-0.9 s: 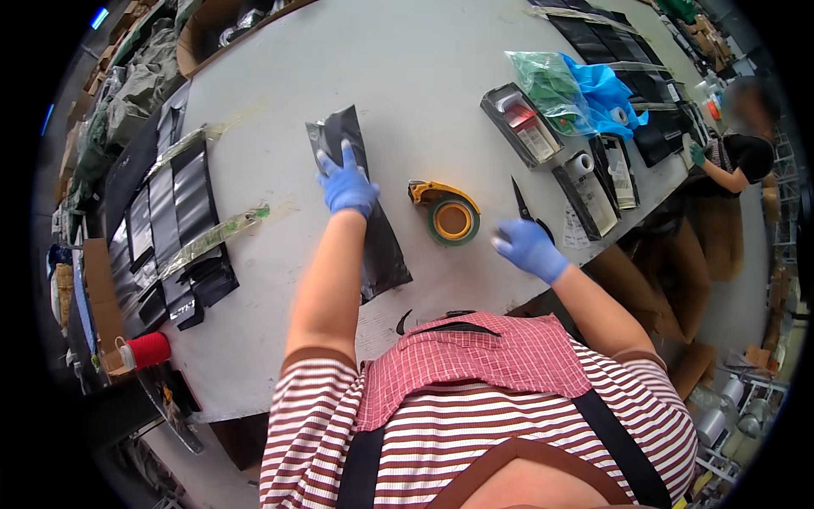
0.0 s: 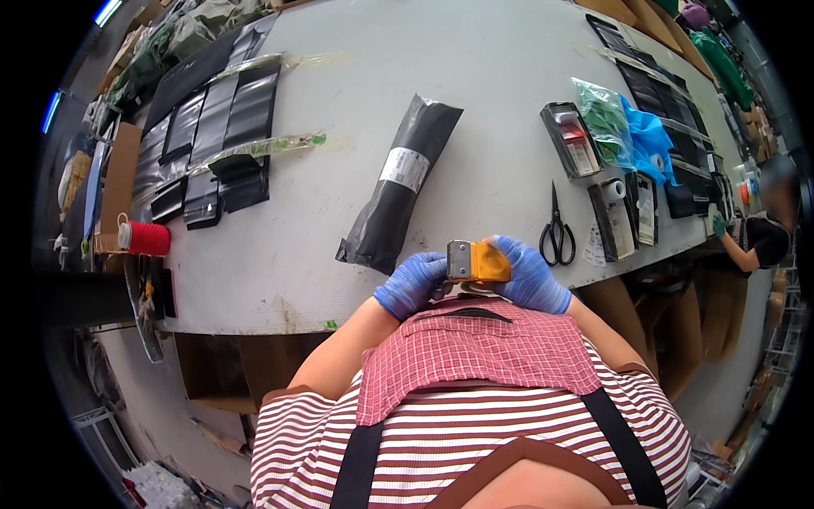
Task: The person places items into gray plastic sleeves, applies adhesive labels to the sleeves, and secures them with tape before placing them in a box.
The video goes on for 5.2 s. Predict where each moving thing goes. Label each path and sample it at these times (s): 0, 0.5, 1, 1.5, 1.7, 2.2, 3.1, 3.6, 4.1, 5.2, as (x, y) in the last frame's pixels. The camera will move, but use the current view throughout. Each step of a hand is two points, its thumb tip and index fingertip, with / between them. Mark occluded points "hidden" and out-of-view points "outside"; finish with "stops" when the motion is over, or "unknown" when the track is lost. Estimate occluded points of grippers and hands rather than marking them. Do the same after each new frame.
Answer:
dark gray plastic package with white label: (401, 182) (398, 185) (375, 165) (368, 160) (365, 158) (356, 150) outside hidden hidden hidden
orange tape dispenser with green tape: (478, 265) (453, 272) (391, 236) (438, 259) (431, 258) (437, 215) (478, 192) stops
left hand: (455, 258)/(457, 269) (345, 246)/(337, 240) (353, 242)/(334, 212) (334, 237)/(326, 212) (343, 241)/(325, 207) (322, 224)/(333, 229) (315, 14)/(322, 12) (393, 255)/(395, 233) (387, 255)/(388, 233) (543, 291)/(558, 289)
right hand: (485, 282)/(488, 241) (464, 292)/(464, 253) (402, 257)/(397, 213) (451, 280)/(439, 241) (444, 276)/(431, 238) (430, 203)/(425, 195) outside (491, 315)/(485, 306) (520, 379)/(511, 381) (505, 403)/(499, 402)

